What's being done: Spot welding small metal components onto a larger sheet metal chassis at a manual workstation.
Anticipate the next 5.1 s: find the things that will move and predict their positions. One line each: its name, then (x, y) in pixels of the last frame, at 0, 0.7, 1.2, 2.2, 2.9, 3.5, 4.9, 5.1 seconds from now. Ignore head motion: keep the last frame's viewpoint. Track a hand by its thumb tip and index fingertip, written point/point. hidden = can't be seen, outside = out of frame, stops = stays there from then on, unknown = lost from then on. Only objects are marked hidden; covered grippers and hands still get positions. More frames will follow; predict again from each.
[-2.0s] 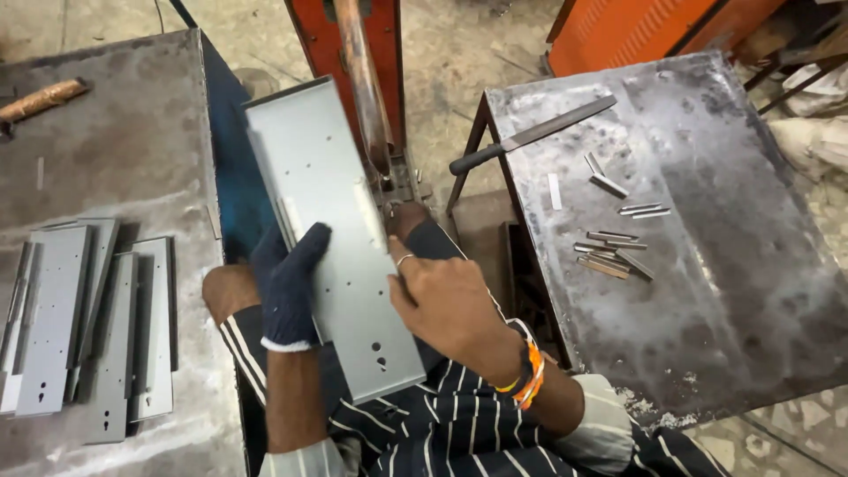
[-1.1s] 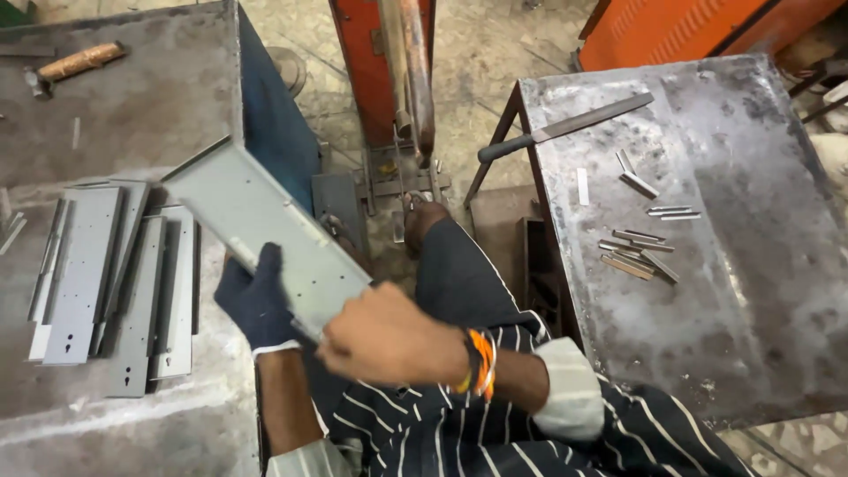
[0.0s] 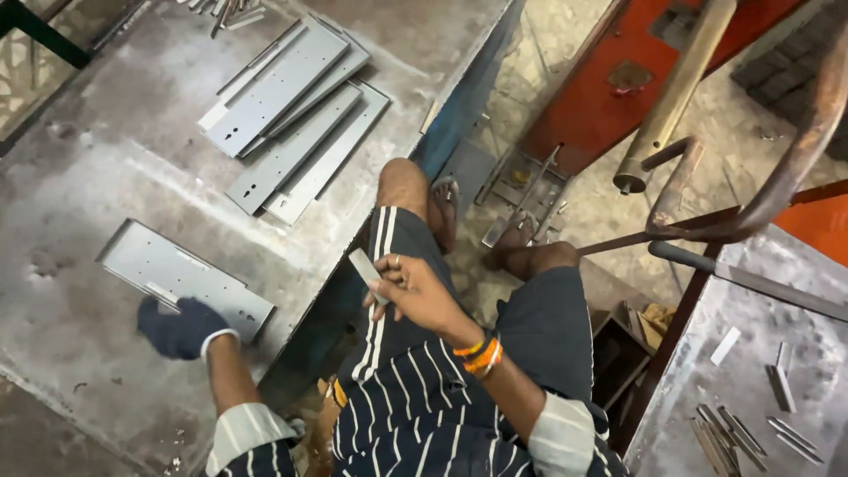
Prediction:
grey sheet metal chassis plate: (294, 148) (331, 135) (321, 114) (458, 183) (536, 270) (554, 282) (558, 261) (563, 277)
small flat metal spacer bar: (367, 272) (373, 232) (391, 220) (523, 260) (713, 360) hidden (605, 281) (647, 297)
small narrow metal strip: (780, 388) (780, 388) (780, 388) (780, 388) (780, 388) (786, 349) (614, 271) (646, 276)
left hand: (182, 294)/(151, 293) (347, 181)/(328, 166) (325, 138)/(302, 137) (474, 211)/(473, 192) (555, 247)/(556, 240) (566, 261)/(569, 256) (570, 275)/(568, 262) (569, 275)/(568, 260)
right hand: (374, 280)/(369, 273) (371, 235)/(368, 237) (387, 227)/(386, 222) (515, 268)/(517, 257) (705, 341)/(708, 346) (780, 360)/(790, 360) (601, 298)/(613, 277) (633, 294)/(668, 276)

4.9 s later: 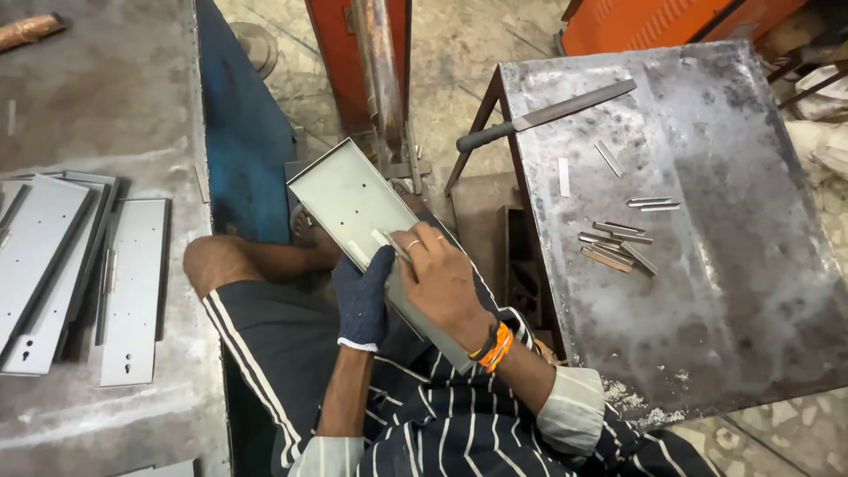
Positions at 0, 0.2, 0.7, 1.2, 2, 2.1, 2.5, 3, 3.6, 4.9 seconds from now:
grey sheet metal chassis plate: (378, 245) (383, 257) (365, 231) (369, 221) (350, 176) (344, 165) (349, 171) (343, 199) (155, 431) outside
grey sheet metal chassis plate: (132, 291) (132, 291) (132, 291) (132, 291) (132, 291) (132, 291) (132, 291) (132, 291) (132, 291) (167, 295)
small flat metal spacer bar: (395, 246) (428, 236) (428, 220) (421, 198) (420, 183) (420, 188) (420, 205) (419, 225) (267, 373) (297, 326)
small narrow metal strip: (382, 240) (401, 228) (397, 190) (402, 176) (378, 123) (371, 115) (376, 139) (381, 167) hidden (123, 476)
left hand: (385, 254)/(381, 242) (376, 258)/(373, 243) (374, 240)/(365, 218) (368, 218)/(364, 198) (345, 162)/(343, 143) (342, 155)/(340, 136) (346, 160)/(341, 136) (338, 202)/(333, 177) (150, 436)/(149, 433) (195, 300)/(133, 311)
right hand: (403, 261)/(398, 239) (418, 242)/(429, 210) (413, 214)/(415, 176) (410, 196)/(416, 163) (418, 197)/(426, 175) (414, 192)/(412, 159) (410, 200)/(414, 169) (395, 217)/(421, 211) (274, 374)/(290, 372) (309, 330)/(304, 326)

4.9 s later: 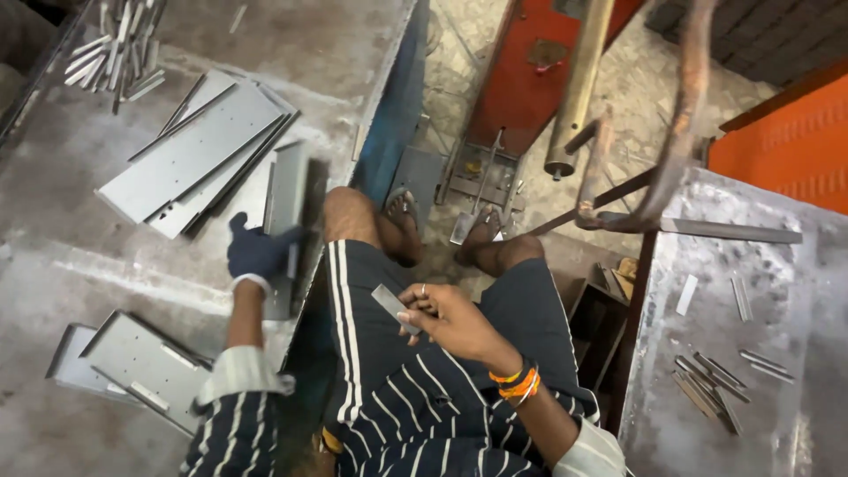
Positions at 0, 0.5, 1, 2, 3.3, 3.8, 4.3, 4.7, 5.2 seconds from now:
grey sheet metal chassis plate: (285, 219) (350, 203) (553, 290) (576, 306) (590, 311) (567, 303) (558, 312) (578, 320) (612, 311)
small flat metal spacer bar: (392, 305) (457, 268) (673, 340) (673, 348) (645, 315) (569, 287) (581, 298) (586, 298) (607, 280)
small narrow metal strip: hidden hidden hidden hidden (624, 294) (563, 278) (564, 275) (575, 264) (599, 249)
left hand: (297, 232)/(243, 216) (322, 200)/(322, 179) (496, 247)/(501, 249) (506, 267)/(507, 265) (519, 279)/(520, 264) (514, 286)/(517, 273) (508, 292)/(508, 278) (524, 303)/(520, 279) (549, 282)/(545, 259)
right hand: (402, 314)/(396, 308) (466, 281)/(459, 263) (665, 328)/(669, 334) (673, 346)/(687, 341) (633, 314)/(640, 310) (561, 289)/(570, 278) (567, 297)/(595, 280) (579, 291)/(596, 262) (599, 273)/(613, 250)

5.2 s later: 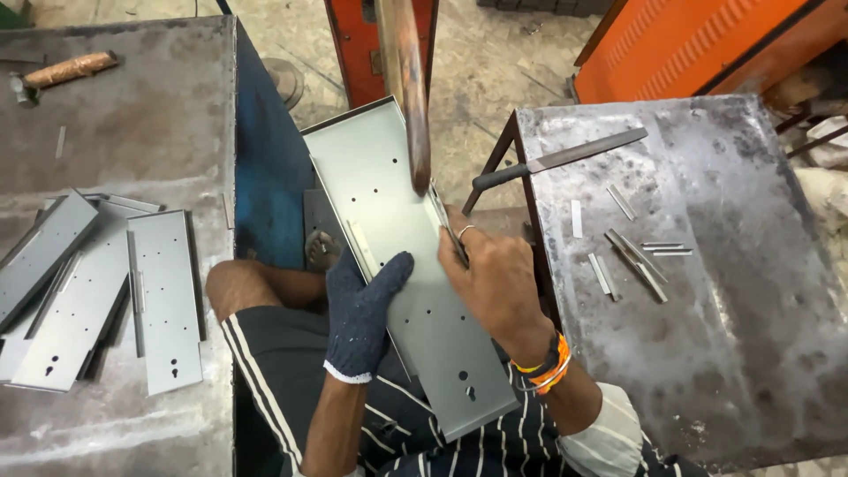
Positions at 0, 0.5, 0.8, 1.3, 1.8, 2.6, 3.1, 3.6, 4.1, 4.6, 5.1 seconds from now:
grey sheet metal chassis plate: (408, 265) (408, 268) (385, 225) (377, 204) (365, 253) outside outside outside hidden hidden hidden
grey sheet metal chassis plate: (166, 301) (166, 301) (166, 301) (166, 301) (166, 301) (166, 301) (166, 301) (165, 283) (248, 263) (402, 286) (414, 285)
small flat metal spacer bar: (453, 238) (453, 234) (449, 239) (442, 247) (436, 254) (265, 440) (307, 369) (325, 346) (490, 301) (599, 272) (604, 265)
small narrow metal strip: (435, 215) (437, 215) (411, 174) (412, 167) (412, 207) hidden hidden hidden hidden hidden hidden
left hand: (404, 261)/(400, 242) (403, 256)/(398, 232) (383, 211)/(376, 190) (379, 198)/(373, 178) (366, 239)/(359, 216) outside (225, 317)/(147, 314) (207, 311)/(118, 307) (232, 266)/(220, 251) (367, 264)/(377, 265) (381, 267)/(389, 264)
right hand: (441, 235)/(448, 210) (438, 234)/(448, 212) (442, 238)/(443, 202) (440, 238)/(440, 194) (408, 251)/(443, 253) (285, 436)/(280, 435) (315, 389)/(310, 373) (332, 367)/(327, 344) (415, 297)/(418, 277) (587, 272)/(601, 272) (604, 273)/(613, 267)

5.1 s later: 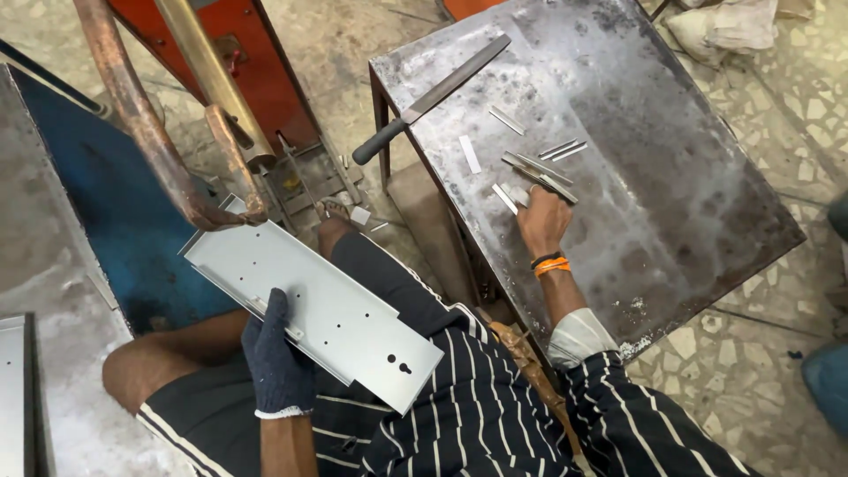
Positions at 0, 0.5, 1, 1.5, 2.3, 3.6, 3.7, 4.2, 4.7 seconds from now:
grey sheet metal chassis plate: (314, 302) (315, 306) (313, 308) (320, 300) (304, 298) (248, 281) (256, 284) (258, 270) (219, 237)
small flat metal spacer bar: (521, 197) (514, 198) (522, 200) (451, 205) (325, 294) (297, 230) (301, 232) (313, 230) hidden
small narrow metal strip: (509, 191) (509, 191) (514, 188) (410, 204) (260, 318) (195, 252) (200, 257) (191, 250) (166, 200)
small narrow metal strip: hidden hidden hidden hidden (301, 293) (236, 265) (240, 271) (243, 255) (193, 223)
left hand: (275, 295)/(287, 285) (280, 294)/(292, 284) (277, 298)/(286, 287) (296, 292)/(301, 277) (315, 302)/(320, 285) (229, 266)/(216, 235) (231, 271)/(218, 237) (241, 264)/(220, 225) (187, 227)/(171, 193)
right hand: (523, 206)/(530, 197) (518, 204)/(524, 192) (520, 202)/(530, 194) (437, 212)/(445, 205) (324, 293)/(324, 287) (277, 234)/(284, 205) (282, 236)/(293, 216) (294, 239)/(308, 210) (304, 238)/(291, 196)

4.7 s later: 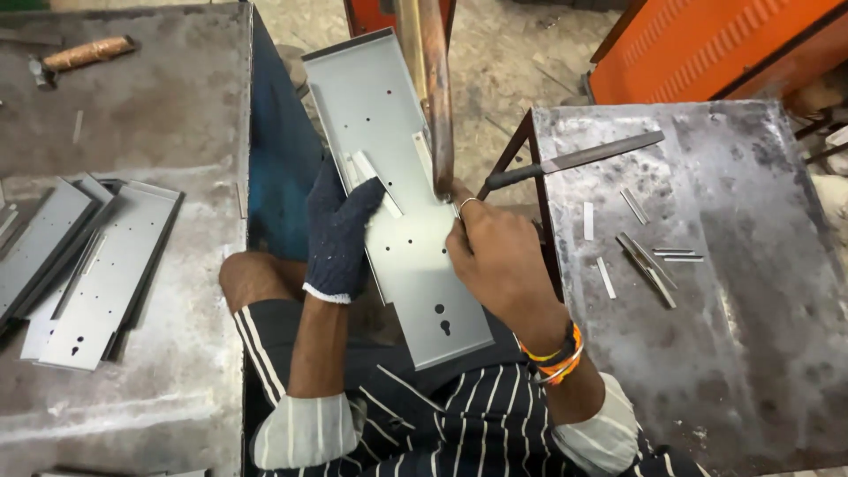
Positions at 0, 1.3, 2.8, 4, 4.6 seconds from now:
grey sheet metal chassis plate: (398, 201) (334, 282) (87, 472) stops
grey sheet metal chassis plate: (113, 272) (113, 272) (113, 272) (113, 272) (161, 263)
small flat metal spacer bar: hidden (339, 261) (257, 342) (265, 339) (287, 331)
small narrow metal strip: (424, 159) (354, 246) hidden (114, 445) (114, 445)
small narrow metal strip: (378, 183) (327, 275) (252, 359) (259, 354) (276, 346)
left hand: (376, 184)/(370, 153) (326, 283)/(310, 259) (147, 376)/(121, 369) (211, 297)/(132, 285) (213, 279)/(131, 268)
right hand: (456, 228)/(457, 190) (351, 283)/(367, 281) (276, 358)/(273, 357) (272, 354)/(276, 357) (292, 350)/(295, 351)

